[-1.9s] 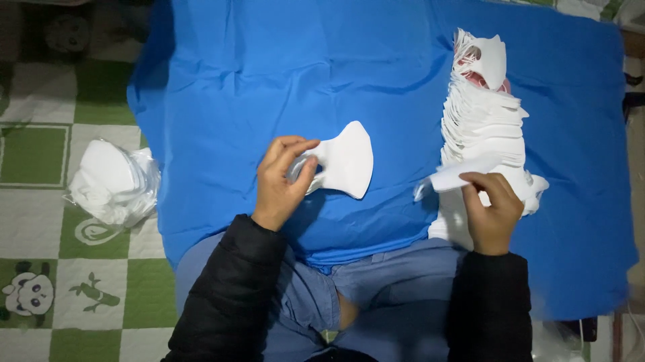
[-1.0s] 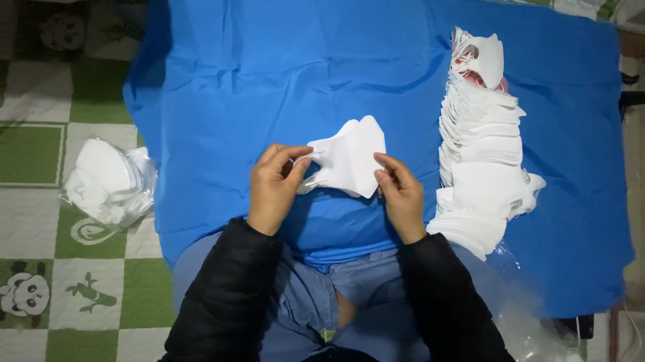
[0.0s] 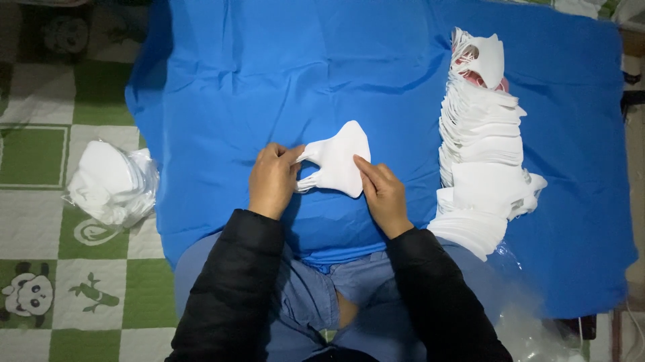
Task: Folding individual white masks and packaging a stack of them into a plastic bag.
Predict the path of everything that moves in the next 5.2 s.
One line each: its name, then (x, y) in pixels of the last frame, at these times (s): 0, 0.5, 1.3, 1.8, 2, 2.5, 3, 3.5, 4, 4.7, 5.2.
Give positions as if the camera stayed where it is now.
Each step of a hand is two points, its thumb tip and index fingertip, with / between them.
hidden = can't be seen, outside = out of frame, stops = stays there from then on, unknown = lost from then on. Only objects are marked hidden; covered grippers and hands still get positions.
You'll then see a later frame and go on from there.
white face mask: hidden (483, 186) (483, 186) (478, 180) (478, 176) (471, 181) (473, 183) (472, 175) (355, 181) (347, 151) (350, 152)
left hand: (296, 168)/(302, 149) (296, 165)/(302, 150) (308, 168)/(297, 141) (310, 167)/(296, 140) (311, 166)/(295, 140) (311, 168)/(295, 139) (310, 168)/(295, 139) (316, 166)/(295, 136) (326, 188)/(331, 158) (307, 167)/(305, 146) (298, 169)/(297, 146)
right hand: (364, 173)/(355, 155) (362, 175)/(353, 157) (484, 190)/(495, 164) (485, 190)/(495, 166) (486, 187)/(491, 170) (477, 177)/(491, 164) (491, 181)/(488, 176) (485, 212)/(482, 202) (389, 190)/(384, 183) (374, 163)/(367, 148) (365, 166)/(350, 153)

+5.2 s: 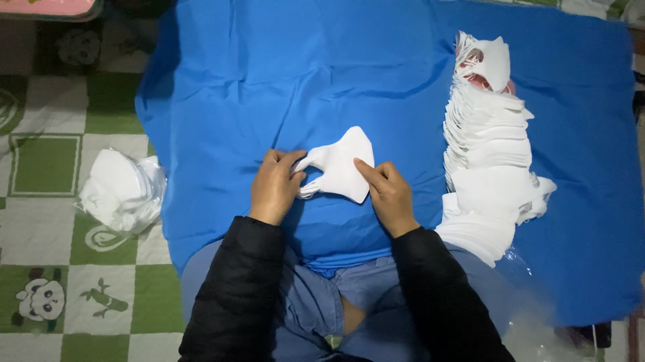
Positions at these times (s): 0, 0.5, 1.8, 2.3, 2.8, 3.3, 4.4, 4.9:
white face mask: (345, 165) (357, 171) (357, 171) (357, 171) (357, 171) (357, 171) hidden hidden
white face mask: (489, 191) (489, 191) (485, 187) (488, 195) (421, 202) (366, 178) (355, 171) (355, 171)
left hand: (302, 177)/(301, 155) (314, 179)/(299, 153) (320, 179)/(298, 152) (320, 181)/(298, 152) (323, 179)/(306, 139) (324, 175)/(323, 151) (302, 177)/(301, 155) (306, 177)/(301, 156)
right hand: (369, 174)/(354, 161) (467, 184)/(473, 166) (486, 189)/(488, 179) (500, 192)/(498, 182) (437, 216)/(438, 202) (386, 180)/(388, 168) (372, 166)/(363, 156) (419, 179)/(418, 158)

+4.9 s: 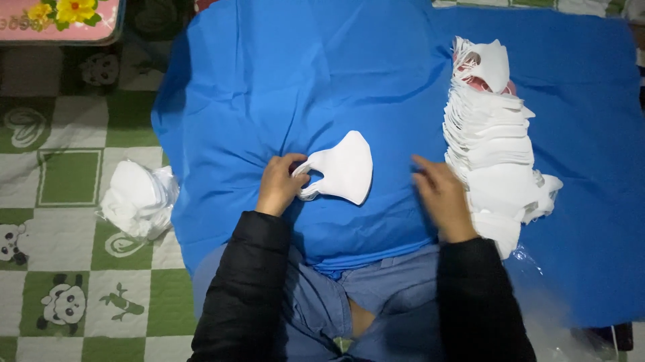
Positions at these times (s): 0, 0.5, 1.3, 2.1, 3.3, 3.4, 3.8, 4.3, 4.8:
stack of white masks: (345, 169) (345, 169) (345, 169) (345, 169) (341, 165) (341, 165) (340, 176) (342, 186) (336, 189)
white face mask: (499, 189) (496, 188) (489, 172) (365, 185) (343, 164) (343, 165) hidden hidden hidden
left hand: (308, 181)/(303, 160) (312, 179)/(301, 158) (315, 177)/(298, 145) (328, 186)/(331, 177) (317, 177)/(307, 150) (327, 181)/(308, 148) (344, 193)/(326, 146) (360, 197)/(349, 170) (343, 191)/(341, 162)
right hand: (416, 177)/(414, 157) (499, 201)/(512, 174) (496, 182)/(487, 176) (395, 198)/(383, 185) (366, 166)/(390, 144) (358, 174)/(388, 146) (354, 196)/(361, 168) (363, 204)/(374, 166) (353, 211)/(381, 164)

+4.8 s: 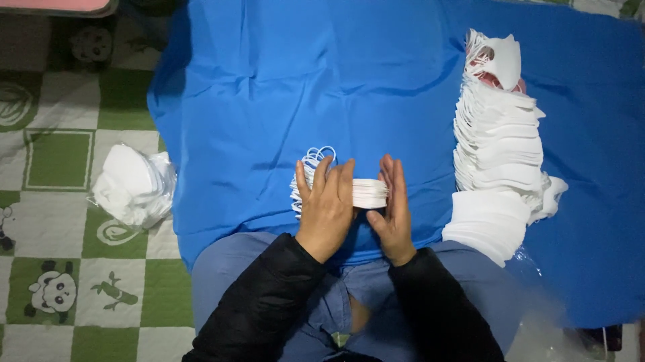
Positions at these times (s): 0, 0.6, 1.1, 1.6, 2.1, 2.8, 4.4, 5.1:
clear plastic bag: hidden hidden hidden hidden hidden hidden (582, 270) (394, 235)
left hand: (352, 189)/(353, 159) (345, 189)/(356, 165) (343, 184)/(356, 165) (362, 214)/(358, 181) (341, 201)/(331, 189) (333, 198)/(321, 178) (345, 178)/(346, 157) (354, 201)/(360, 181)
right hand: (363, 211)/(394, 162) (356, 217)/(384, 169) (359, 219)/(391, 169) (371, 217)/(374, 190) (373, 197)/(376, 185) (400, 207)/(421, 178) (637, 261)/(635, 243) (421, 193)/(415, 188)

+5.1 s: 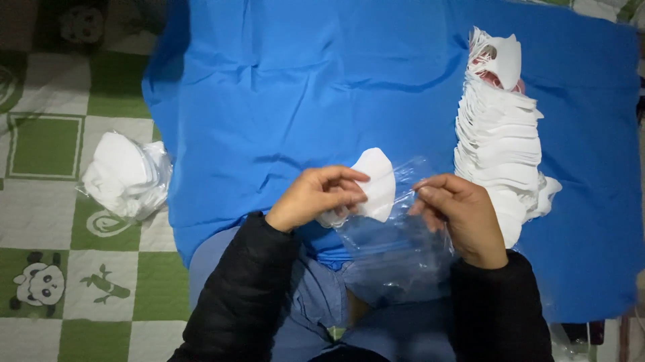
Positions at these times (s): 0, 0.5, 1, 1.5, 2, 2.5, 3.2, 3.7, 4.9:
stack of white masks: (370, 185) (370, 185) (365, 187) (388, 189) (341, 260) (341, 190) (342, 185) (343, 181) (343, 173)
clear plastic bag: (395, 231) (344, 116) (337, 124) (347, 125) (359, 132) (358, 127) (352, 123) (344, 117) (338, 118)
left hand: (357, 197)/(364, 177) (306, 146)/(284, 131) (291, 130)/(287, 102) (306, 128)/(311, 113) (319, 147)/(323, 120) (326, 147)/(329, 130) (320, 151)/(324, 131) (321, 156)/(323, 132) (325, 159)/(318, 138)
right hand: (424, 191)/(418, 186) (450, 182)/(463, 153) (375, 195)/(397, 178) (399, 198)/(407, 184) (364, 259)/(357, 228) (351, 190)/(353, 166) (349, 180)/(358, 150) (349, 178)/(354, 149) (344, 219)/(342, 157)

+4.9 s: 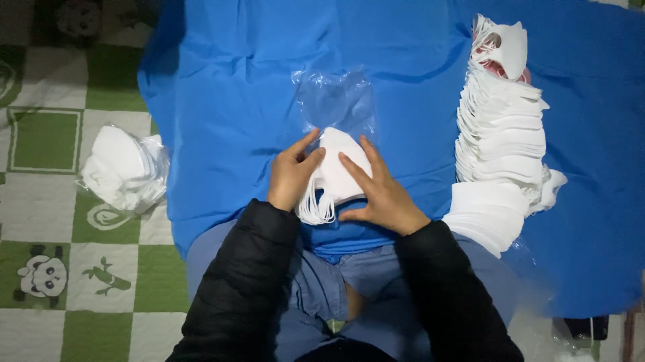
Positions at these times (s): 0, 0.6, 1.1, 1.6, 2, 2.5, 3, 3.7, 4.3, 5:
stack of white masks: (341, 168) (346, 145) (345, 136) (336, 128) (338, 125) (333, 115) (343, 124) (343, 124) (352, 137) (354, 153)
clear plastic bag: (335, 113) (331, 111) (331, 111) (324, 116) (326, 120) (327, 121) (336, 128) (340, 134) (347, 141) (351, 156)
left hand: (322, 154)/(316, 133) (313, 158)/(315, 132) (312, 162)/(293, 128) (314, 176)/(310, 150) (318, 175)/(304, 139) (320, 174)/(305, 134) (310, 179)/(300, 134) (323, 178)/(322, 179) (316, 165)/(310, 159) (324, 174)/(316, 171)
right hand: (341, 215)/(339, 152) (350, 153)/(331, 134) (348, 156)/(334, 117) (338, 141)/(328, 115) (341, 142)/(328, 115) (329, 146)/(317, 125) (355, 174)/(340, 159) (372, 179)/(367, 173) (372, 167)/(382, 154) (380, 172)/(386, 170)

